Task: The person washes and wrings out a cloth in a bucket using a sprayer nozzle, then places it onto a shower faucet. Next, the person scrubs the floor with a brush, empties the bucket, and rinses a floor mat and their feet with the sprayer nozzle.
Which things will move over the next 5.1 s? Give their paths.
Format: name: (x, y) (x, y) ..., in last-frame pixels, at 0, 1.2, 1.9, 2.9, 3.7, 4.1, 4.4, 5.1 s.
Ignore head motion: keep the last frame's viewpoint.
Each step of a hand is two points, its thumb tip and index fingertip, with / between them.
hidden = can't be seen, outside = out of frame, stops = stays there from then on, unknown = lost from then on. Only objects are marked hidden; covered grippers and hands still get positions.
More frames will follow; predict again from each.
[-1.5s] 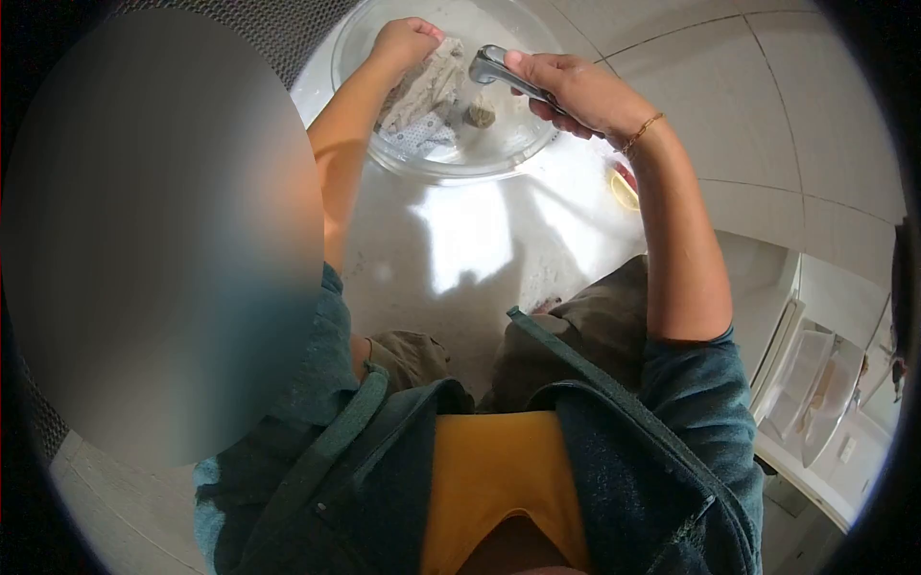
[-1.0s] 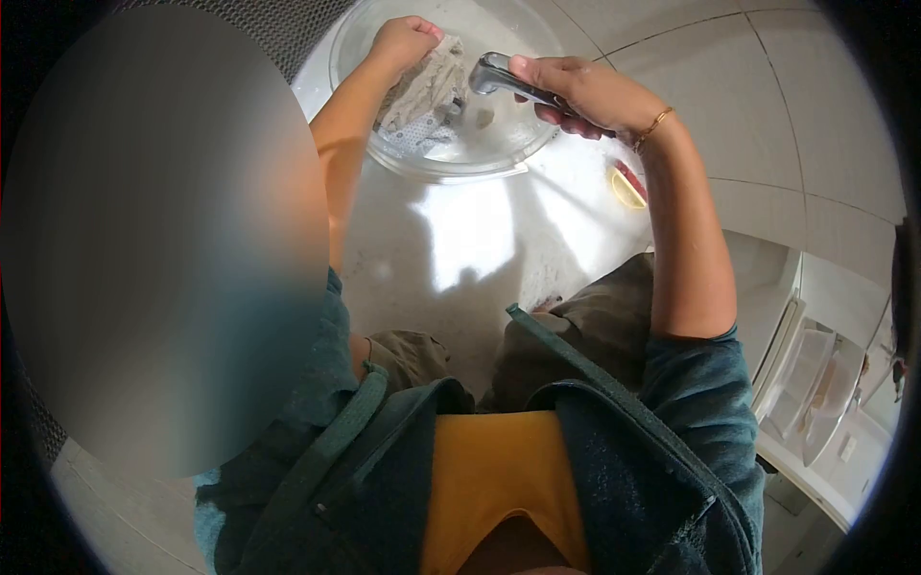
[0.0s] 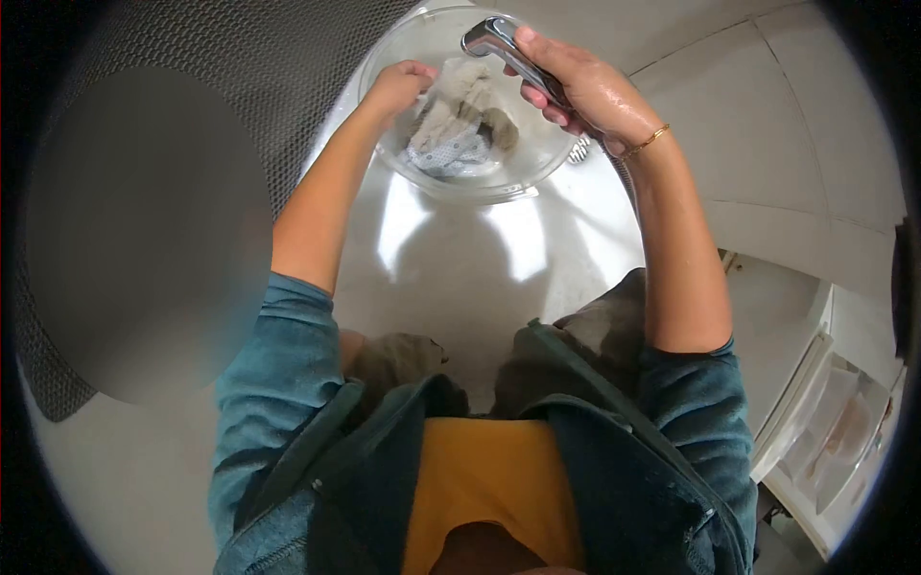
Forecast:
chrome sprayer nozzle: (520, 60) (577, 56) (581, 46) (571, 61) (593, 83) (642, 72) (653, 60) (611, 62)
beige and gray cloth: (459, 124) (459, 124) (459, 124) (459, 124) (464, 114) (475, 101) (523, 73) (475, 127)
left hand: (431, 69)/(431, 69) (452, 65)/(461, 67) (459, 64)/(459, 62) (457, 66)/(454, 64) (456, 174)/(458, 166) (471, 31)/(475, 19) outside (463, 33)/(467, 26)
right hand: (520, 28)/(514, 78) (581, 35)/(570, 68) (590, 24)/(576, 61) (572, 42)/(563, 73) (588, 53)/(589, 99) (648, 43)/(635, 90) (666, 42)/(653, 83) (611, 36)/(608, 82)

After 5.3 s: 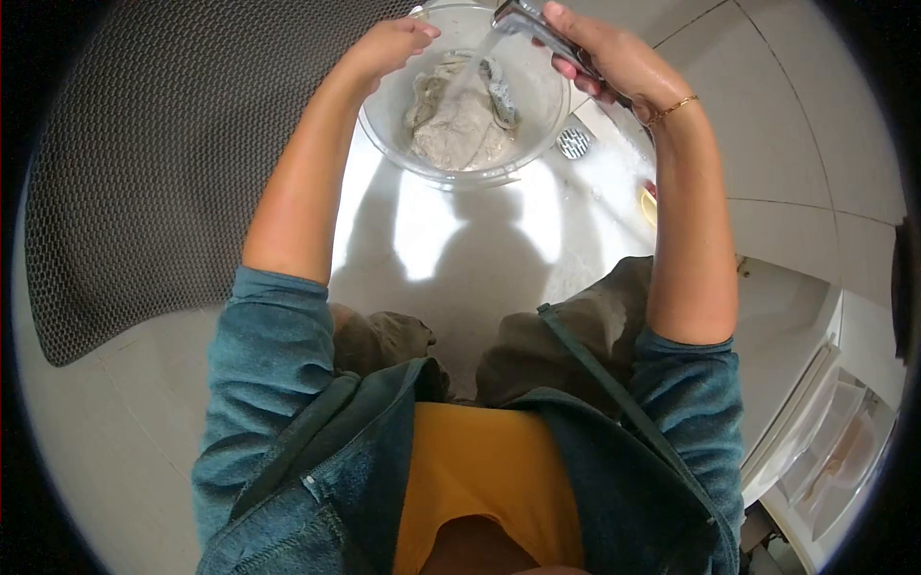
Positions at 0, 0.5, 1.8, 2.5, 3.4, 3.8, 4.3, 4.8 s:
chrome sprayer nozzle: (551, 36) (509, 56) (553, 67) (524, 27) (533, 38) (543, 23) (549, 44) (534, 30)
left hand: (433, 31)/(437, 30) (408, 34)/(419, 36) (406, 38)/(416, 38) (402, 39)/(413, 38) (401, 41)/(410, 40) (406, 41)/(415, 42) (401, 42)/(409, 42) (398, 43)/(408, 43)
right hand: (549, 16)/(555, 58) (513, 22)/(514, 68) (536, 40)/(563, 83) (532, 1)/(534, 48) (537, 11)/(560, 61) outside/(557, 46) (543, 16)/(570, 64) outside/(540, 47)

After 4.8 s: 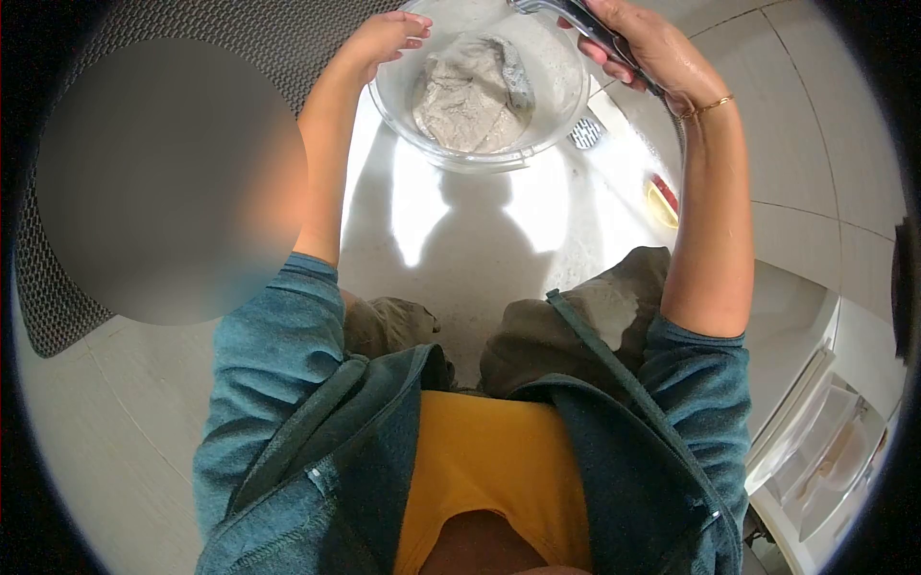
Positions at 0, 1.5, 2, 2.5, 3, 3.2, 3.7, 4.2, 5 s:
chrome sprayer nozzle: (578, 16) (550, 46) (553, 66) (576, 48) (573, 66) (578, 60) (583, 27) (556, 40) (629, 48)
beige and gray cloth: (471, 95) (471, 95) (471, 95) (471, 95) (471, 95) (471, 95) (471, 95) (471, 95) (506, 95)
left hand: (419, 19)/(427, 20) (421, 22)/(428, 25) (421, 22)/(428, 24) (420, 24)/(427, 24) (420, 24)/(427, 25) (419, 23)/(426, 25) (420, 24)/(429, 25) (431, 32)/(435, 33) (463, 102)/(459, 92)
right hand: outside/(582, 33) (562, 26)/(575, 72) (554, 41)/(582, 91) (582, 17)/(603, 70) (569, 34)/(602, 87) (569, 31)/(604, 81) outside/(587, 44) (562, 18)/(570, 64) (634, 16)/(651, 78)

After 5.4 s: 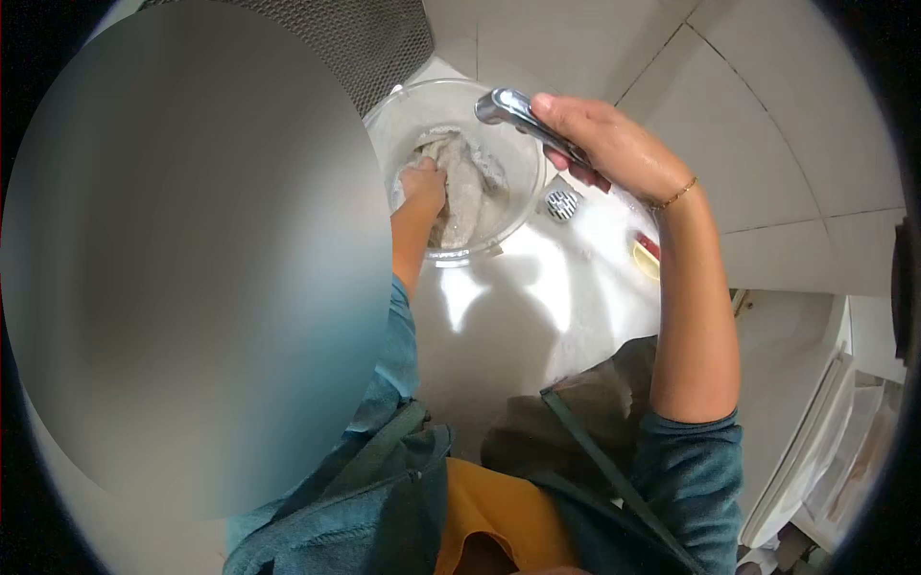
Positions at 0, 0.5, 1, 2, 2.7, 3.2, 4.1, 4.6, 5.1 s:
chrome sprayer nozzle: (534, 124) (547, 107) (534, 103) (519, 129) (575, 100) (525, 126) (561, 114) (524, 117) (526, 131)
beige and gray cloth: (459, 187) (448, 203) (423, 182) (469, 205) (444, 171) (431, 199) (482, 198) (445, 189) (452, 187)
left hand: (440, 179)/(436, 163) (415, 169)/(415, 153) (415, 118)/(418, 104) (452, 187)/(446, 169) (397, 21)/(413, 22) (407, 133)/(403, 114) (431, 113)/(428, 104) (435, 120)/(432, 108) (460, 198)/(451, 191)
right hand: (539, 96)/(559, 146) (550, 88)/(548, 127) (531, 81)/(531, 118) (514, 111)/(504, 131) (584, 65)/(570, 109) (527, 101)/(554, 147) (560, 86)/(575, 138) (519, 89)/(544, 134) (519, 111)/(551, 146)

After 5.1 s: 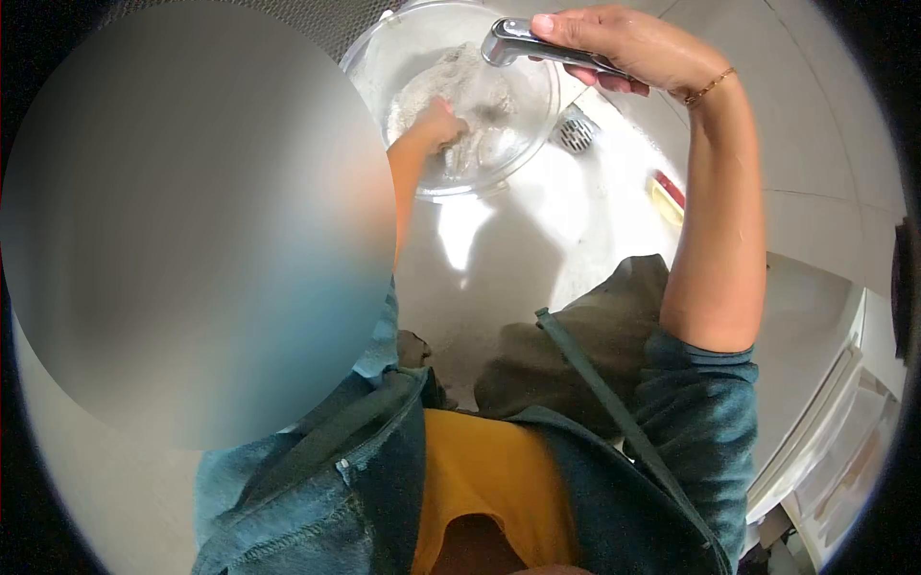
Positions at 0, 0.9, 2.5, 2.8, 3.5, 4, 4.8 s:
chrome sprayer nozzle: (547, 49) (627, 45) hidden hidden (622, 38) (847, 318) (731, 268)
beige and gray cloth: (453, 109) (421, 93) hidden (448, 114) (451, 103) (455, 105) (453, 117)
left hand: (463, 121)/(453, 113) outside unknown
right hand: (538, 25)/(576, 69) outside/(624, 54) unknown

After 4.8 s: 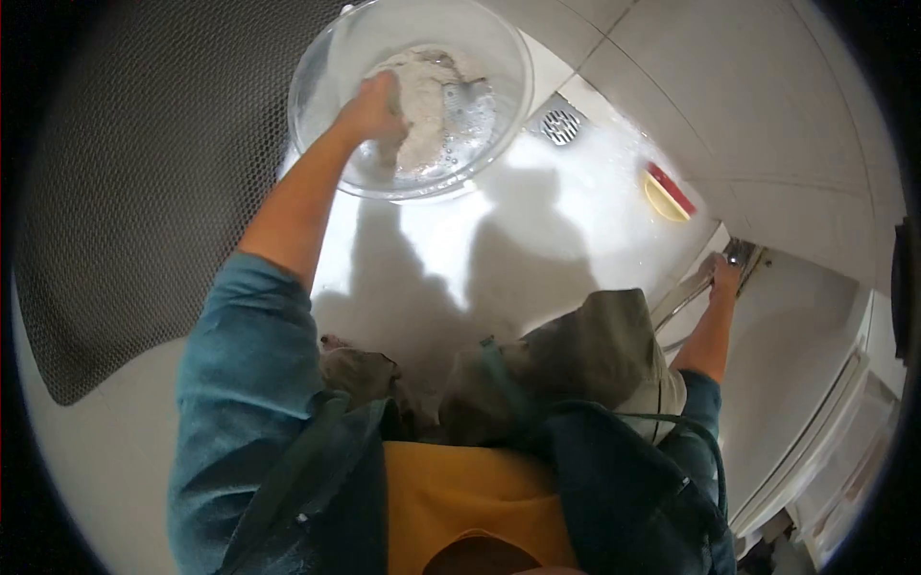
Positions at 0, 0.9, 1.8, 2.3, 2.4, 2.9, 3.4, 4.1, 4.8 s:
beige and gray cloth: (424, 109) (331, 81) (351, 107) (314, 67) (309, 68) (341, 69) (359, 51) (348, 42) (346, 90)
left hand: (407, 115)/(397, 86) outside (333, 40)/(350, 33) (307, 55)/(324, 43) (305, 53)/(330, 37) outside (301, 61)/(343, 44) (275, 32)/(330, 15) (302, 30)/(359, 20)
right hand: (716, 246)/(717, 254) (368, 79)/(383, 49) (337, 22)/(361, 34) (266, 69)/(302, 53) (275, 66)/(312, 57) (396, 36)/(388, 46) (296, 52)/(326, 63) (381, 20)/(372, 45) (396, 19)/(379, 55)

